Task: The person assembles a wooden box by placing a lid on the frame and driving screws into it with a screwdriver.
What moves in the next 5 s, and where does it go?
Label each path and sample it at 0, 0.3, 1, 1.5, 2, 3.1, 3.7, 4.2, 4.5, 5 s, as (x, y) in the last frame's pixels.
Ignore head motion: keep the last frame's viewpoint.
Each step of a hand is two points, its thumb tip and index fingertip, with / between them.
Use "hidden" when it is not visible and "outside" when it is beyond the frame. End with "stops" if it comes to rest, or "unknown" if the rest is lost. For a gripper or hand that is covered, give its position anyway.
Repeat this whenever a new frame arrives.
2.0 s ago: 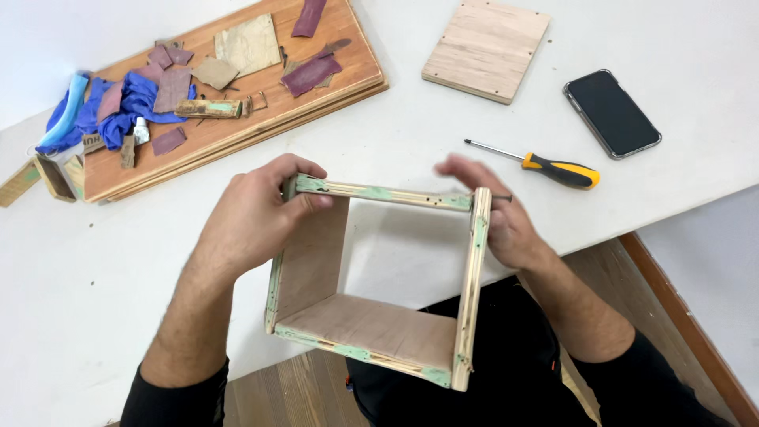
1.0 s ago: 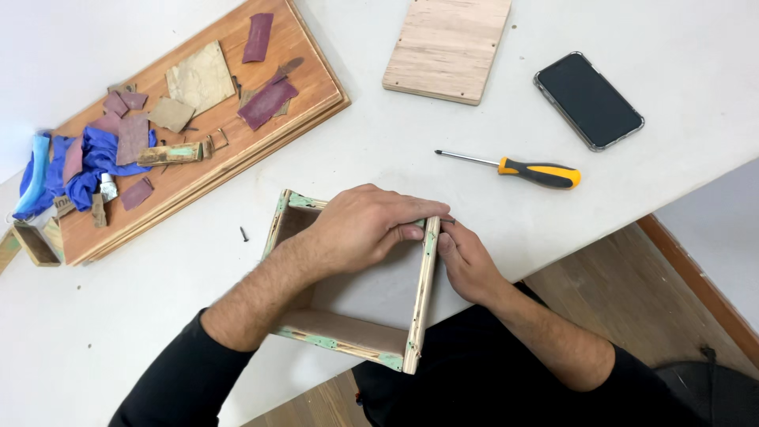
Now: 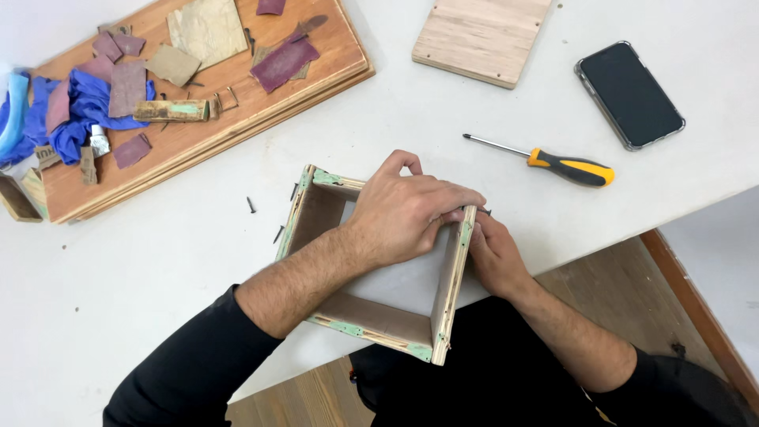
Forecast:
yellow and gray screwdriver: (540, 159) (540, 159) (540, 159) (540, 159) (540, 159) (588, 221) (590, 224) (603, 203) (599, 207) (597, 207)
left hand: (465, 214)/(482, 200) (464, 209)/(478, 196) (459, 208)/(477, 186) (463, 207)/(474, 194) (463, 205)/(473, 194) (456, 197)/(474, 195) stops
right hand: (473, 220)/(447, 213) (490, 213)/(486, 186) (483, 207)/(476, 209) (491, 206)/(473, 212) (494, 204)/(481, 205) (614, 242)/(638, 222) (614, 250)/(637, 226) (703, 200)/(682, 183) (677, 215)/(688, 184) (679, 210)/(673, 190)

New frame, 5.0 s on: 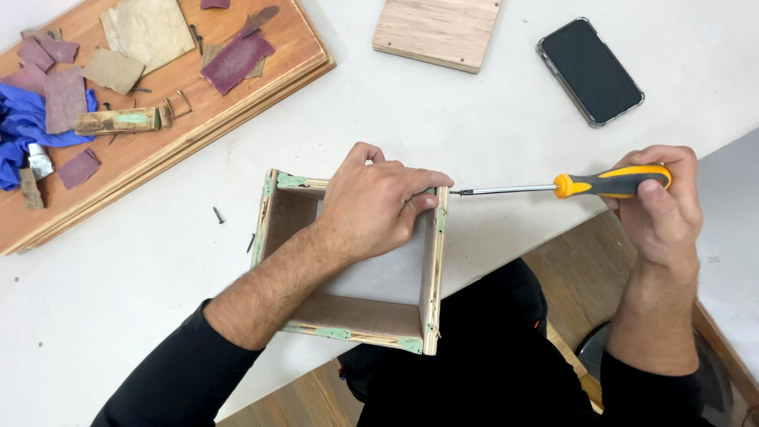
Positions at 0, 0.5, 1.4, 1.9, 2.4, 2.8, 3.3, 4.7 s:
yellow and gray screwdriver: (569, 185) (571, 152) (569, 195) (577, 177) (581, 170) (619, 180) (513, 207) (557, 200)
left hand: (428, 190)/(446, 188) (427, 190)/(448, 190) (428, 191)/(448, 186) (433, 190)/(450, 184) (433, 189)/(450, 184) (432, 189)/(449, 186) (436, 193)/(450, 185) (429, 212)/(439, 183)
right hand: (647, 183)/(640, 163) (629, 131)/(654, 107) (627, 216)/(654, 177) (700, 167)/(651, 134) (665, 169)/(704, 131) (734, 166)/(733, 139) (456, 200)/(452, 205) (635, 145)/(632, 140)

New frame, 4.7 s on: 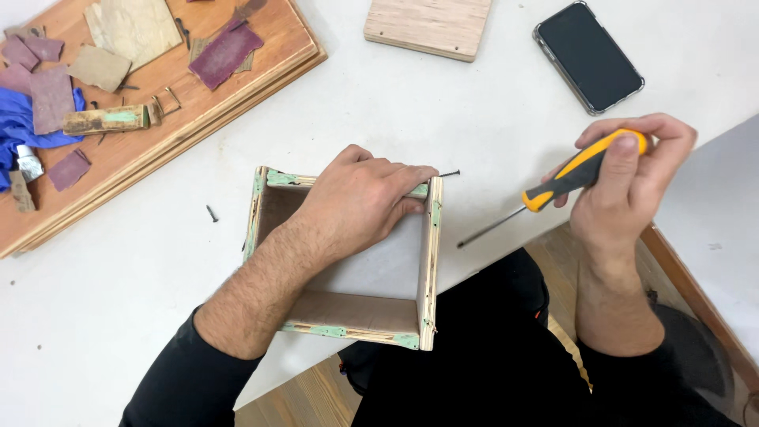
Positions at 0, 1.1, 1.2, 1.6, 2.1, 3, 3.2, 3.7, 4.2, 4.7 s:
yellow and gray screwdriver: (550, 192) (535, 175) (531, 179) (535, 175) (534, 175) (529, 172) (534, 183) (531, 175) (535, 173) (538, 170)
right hand: (630, 135)/(628, 129) (621, 145)/(612, 148) (613, 150)/(605, 152) (624, 149)/(611, 152) (623, 149)/(610, 151) (594, 140)/(587, 152) (588, 193)/(604, 174) (640, 159)/(616, 138) (626, 162)/(624, 137) (653, 161)/(623, 136)

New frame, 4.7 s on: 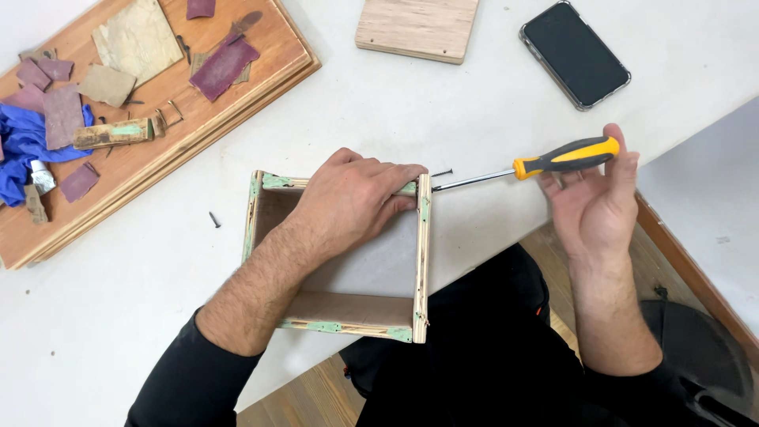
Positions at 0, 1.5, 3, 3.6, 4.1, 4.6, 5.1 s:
left hand: (414, 202)/(423, 174) (417, 188)/(427, 178) stops
right hand: (635, 154)/(607, 131) (598, 154)/(602, 134) (615, 170)/(614, 145) (620, 172)/(612, 155) (635, 180)/(607, 157) (608, 175)/(602, 157) (599, 175)/(597, 151)

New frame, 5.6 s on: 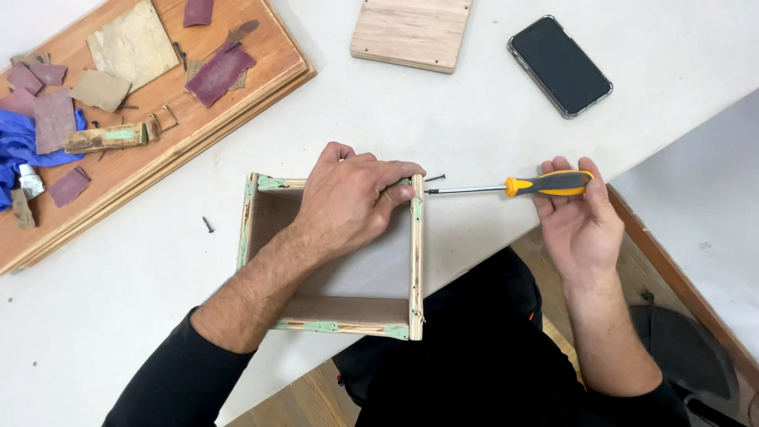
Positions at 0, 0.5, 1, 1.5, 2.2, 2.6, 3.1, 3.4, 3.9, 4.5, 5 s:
yellow and gray screwdriver: (515, 186) (518, 185) (519, 185) (520, 185) (521, 182) (522, 184) (520, 184) (524, 182) (524, 181) (525, 179) (526, 176)
right hand: (593, 179)/(584, 165) (605, 176)/(599, 160) (597, 183)/(594, 162) (632, 181)/(597, 157) (618, 174)/(594, 157) (621, 177)/(595, 158) (599, 182)/(597, 160) (613, 176)/(611, 151) (613, 174)/(607, 152) (602, 175)/(605, 143) (602, 169)/(606, 136)

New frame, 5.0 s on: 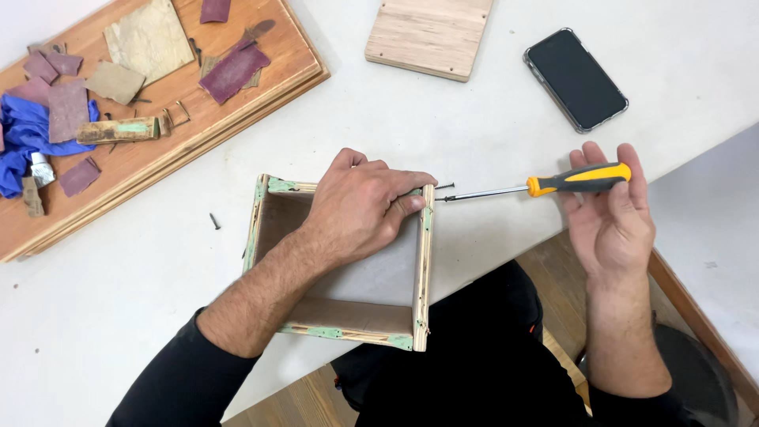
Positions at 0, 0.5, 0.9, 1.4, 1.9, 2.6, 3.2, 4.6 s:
yellow and gray screwdriver: (538, 186) (543, 188) (597, 175) (502, 210) (531, 198) (529, 197) (511, 196) (512, 222)
dark screw: (441, 198) (441, 200) (439, 201) (440, 201) (454, 186) stops
right hand: (617, 183)/(623, 151) (632, 185)/(620, 149) (552, 162)/(557, 137) (448, 204)/(444, 196) (465, 193)/(463, 170) (600, 177)/(596, 172) (574, 178)/(572, 169) (574, 229)/(574, 224)

